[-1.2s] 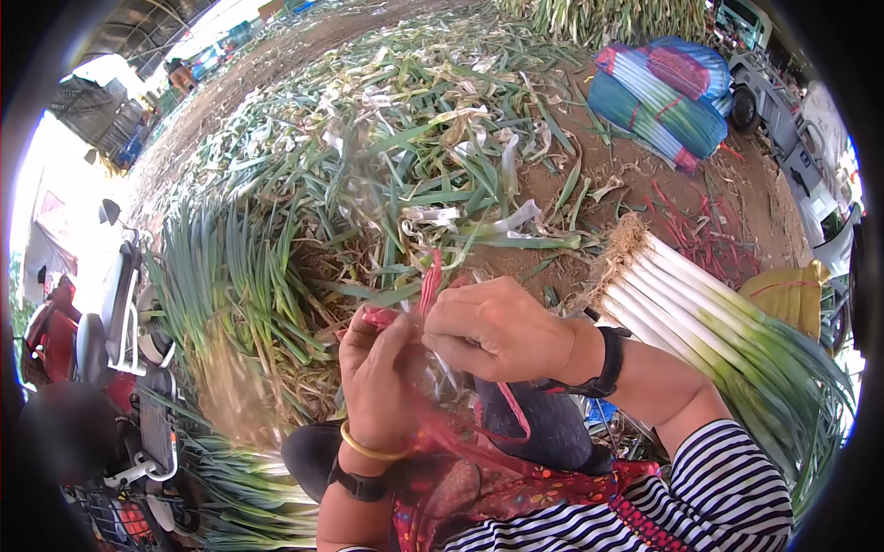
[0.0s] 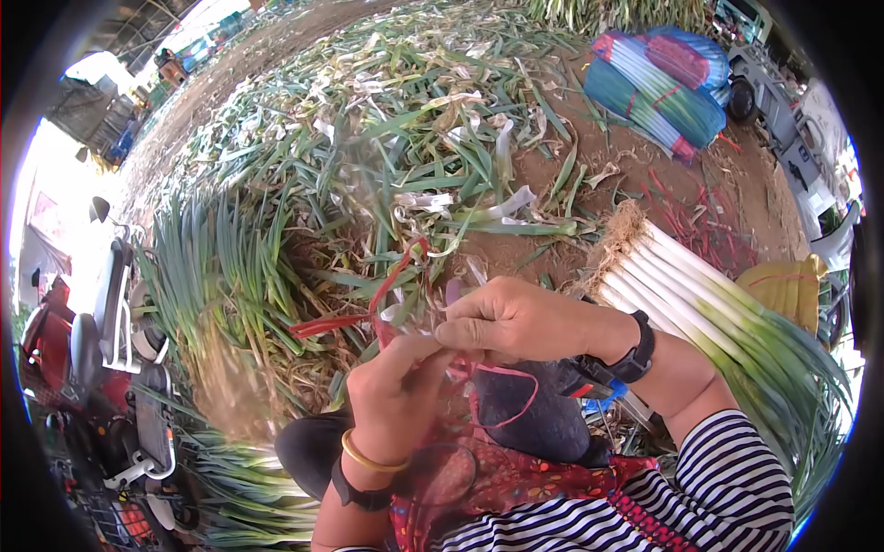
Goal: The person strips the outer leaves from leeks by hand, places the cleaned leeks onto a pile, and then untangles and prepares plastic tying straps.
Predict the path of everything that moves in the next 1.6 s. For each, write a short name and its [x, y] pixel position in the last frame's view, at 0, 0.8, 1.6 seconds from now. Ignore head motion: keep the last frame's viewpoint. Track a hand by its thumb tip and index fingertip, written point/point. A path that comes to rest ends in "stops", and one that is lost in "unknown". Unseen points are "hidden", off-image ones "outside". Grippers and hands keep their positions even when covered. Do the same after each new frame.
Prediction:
red plastic tying strap: [392, 335] [414, 313] [282, 503]
left hand: [440, 358]/[434, 348] [381, 366]/[382, 368] outside
right hand: [441, 334]/[471, 358] [466, 328]/[450, 326] [319, 290]/[320, 310]

